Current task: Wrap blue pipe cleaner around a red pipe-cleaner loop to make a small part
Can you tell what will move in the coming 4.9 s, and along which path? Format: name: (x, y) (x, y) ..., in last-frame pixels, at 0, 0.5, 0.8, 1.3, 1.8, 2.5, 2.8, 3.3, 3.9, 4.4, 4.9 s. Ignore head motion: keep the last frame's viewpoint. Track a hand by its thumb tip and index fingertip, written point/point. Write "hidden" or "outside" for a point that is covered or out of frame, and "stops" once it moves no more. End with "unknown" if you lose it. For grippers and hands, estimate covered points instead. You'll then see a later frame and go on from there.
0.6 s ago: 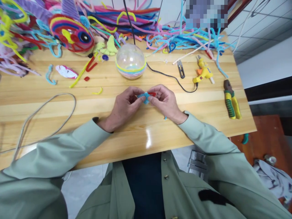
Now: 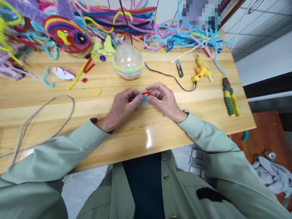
blue and red pipe-cleaner piece: (143, 98) (140, 98) (139, 98) (136, 94) (137, 95) (141, 97) stops
left hand: (147, 95)/(142, 99) (146, 94)/(140, 99) (148, 97)/(142, 100) (143, 90)/(138, 99) (147, 95)/(140, 98) (146, 93)/(140, 96) stops
right hand: (144, 97)/(146, 90) (143, 99)/(145, 91) (142, 100)/(144, 92) (148, 93)/(147, 93) (157, 86)/(148, 91) (140, 97)/(144, 90) (139, 92)/(143, 90) (137, 98)/(145, 93) (137, 98)/(144, 94) (137, 98)/(141, 97) (140, 97)/(139, 95)

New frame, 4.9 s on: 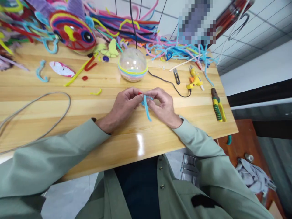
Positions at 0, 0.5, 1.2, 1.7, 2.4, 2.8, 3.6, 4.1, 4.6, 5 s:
blue and red pipe-cleaner piece: (144, 100) (148, 99) (143, 106) (141, 108) (149, 101) (150, 100) (151, 103) (152, 102) (152, 104) (152, 105)
left hand: (148, 94)/(142, 98) (153, 100)/(146, 99) (144, 105)/(140, 110) (140, 107)/(135, 113) (153, 102)/(144, 104) (148, 105)/(145, 106) (149, 105)/(145, 108) stops
right hand: (144, 98)/(142, 97) (149, 98)/(143, 98) (144, 104)/(141, 104) (145, 105)/(141, 105) (148, 94)/(147, 94) (148, 92)/(149, 93) (146, 95)/(151, 100) (156, 88)/(151, 96) (146, 96)/(150, 101) (146, 98)/(151, 103)

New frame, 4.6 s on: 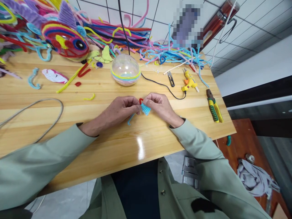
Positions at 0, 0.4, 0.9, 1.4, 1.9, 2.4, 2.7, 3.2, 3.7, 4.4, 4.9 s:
blue and red pipe-cleaner piece: (145, 108) (146, 109) (146, 110) (147, 111) (148, 112) (149, 113) (149, 111) (145, 106) (143, 104) (143, 105) (141, 105)
left hand: (142, 109)/(139, 112) (141, 108)/(137, 113) (143, 110)/(139, 112) (145, 110)/(140, 113) (147, 111)/(141, 114) (148, 111)/(143, 115) (147, 107)/(140, 108) (149, 107)/(143, 104) (148, 107)/(146, 104) (145, 107)/(144, 102) (142, 100)/(141, 100)
right hand: (139, 100)/(144, 105) (139, 102)/(144, 106) (140, 105)/(144, 106) (141, 108)/(144, 108) (142, 109)/(144, 108) (143, 109)/(145, 108) (142, 107)/(146, 106) (141, 101)/(146, 104) stops

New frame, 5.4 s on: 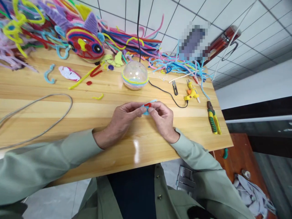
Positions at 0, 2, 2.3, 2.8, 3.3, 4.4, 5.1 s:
blue and red pipe-cleaner piece: (146, 109) (141, 119) (147, 112) (144, 110) (144, 106) (144, 110) (146, 112)
left hand: (148, 108)/(146, 106) (138, 118)/(140, 118) (149, 110)/(144, 112) (148, 105)/(145, 108) (151, 110)/(146, 108) (149, 107)/(146, 108) (150, 110)/(146, 111)
right hand: (147, 108)/(145, 107) (143, 118)/(141, 114) (149, 113)/(145, 113) (150, 104)/(147, 104) (147, 105)/(148, 105) (145, 110)/(147, 108) (147, 108)/(149, 110)

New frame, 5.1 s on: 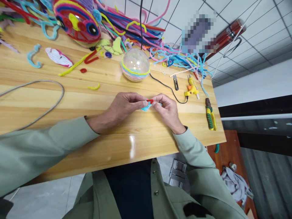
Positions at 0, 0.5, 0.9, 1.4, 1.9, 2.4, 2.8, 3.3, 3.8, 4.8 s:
blue and red pipe-cleaner piece: (147, 106) (146, 105) (145, 103) (145, 105) (143, 101) (142, 101) (140, 97) (135, 94) (138, 98) (141, 102)
left hand: (151, 103)/(147, 105) (150, 102)/(144, 104) (151, 104)/(146, 104) (148, 101)/(145, 106) (151, 103)/(145, 105) (148, 96)/(143, 101) (151, 104)/(144, 107) (146, 99)/(142, 101) (147, 105)/(140, 109) (143, 108)/(140, 113)
right hand: (149, 101)/(149, 103) (148, 101)/(148, 103) (147, 102)/(150, 105) (146, 101)/(150, 105) (146, 101)/(149, 105) (147, 101)/(150, 104) (147, 99)/(151, 105) (146, 110)/(144, 99) (148, 107)/(145, 107) (147, 105)/(148, 106)

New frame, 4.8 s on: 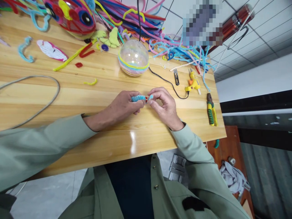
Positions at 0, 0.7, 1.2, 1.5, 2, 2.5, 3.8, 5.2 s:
left hand: (142, 104)/(139, 108) (144, 106)/(140, 111) (146, 108)/(140, 112) (148, 108)/(138, 110) (150, 109)/(142, 109) (152, 107)/(144, 107) (150, 106)/(147, 106) (150, 107)/(145, 108)
right hand: (146, 101)/(147, 101) (145, 102)/(149, 101) (143, 102)/(148, 100) (143, 102)/(149, 101) (144, 100)/(150, 99) (146, 96)/(151, 98) (151, 91)/(154, 97) (147, 95)/(151, 99)

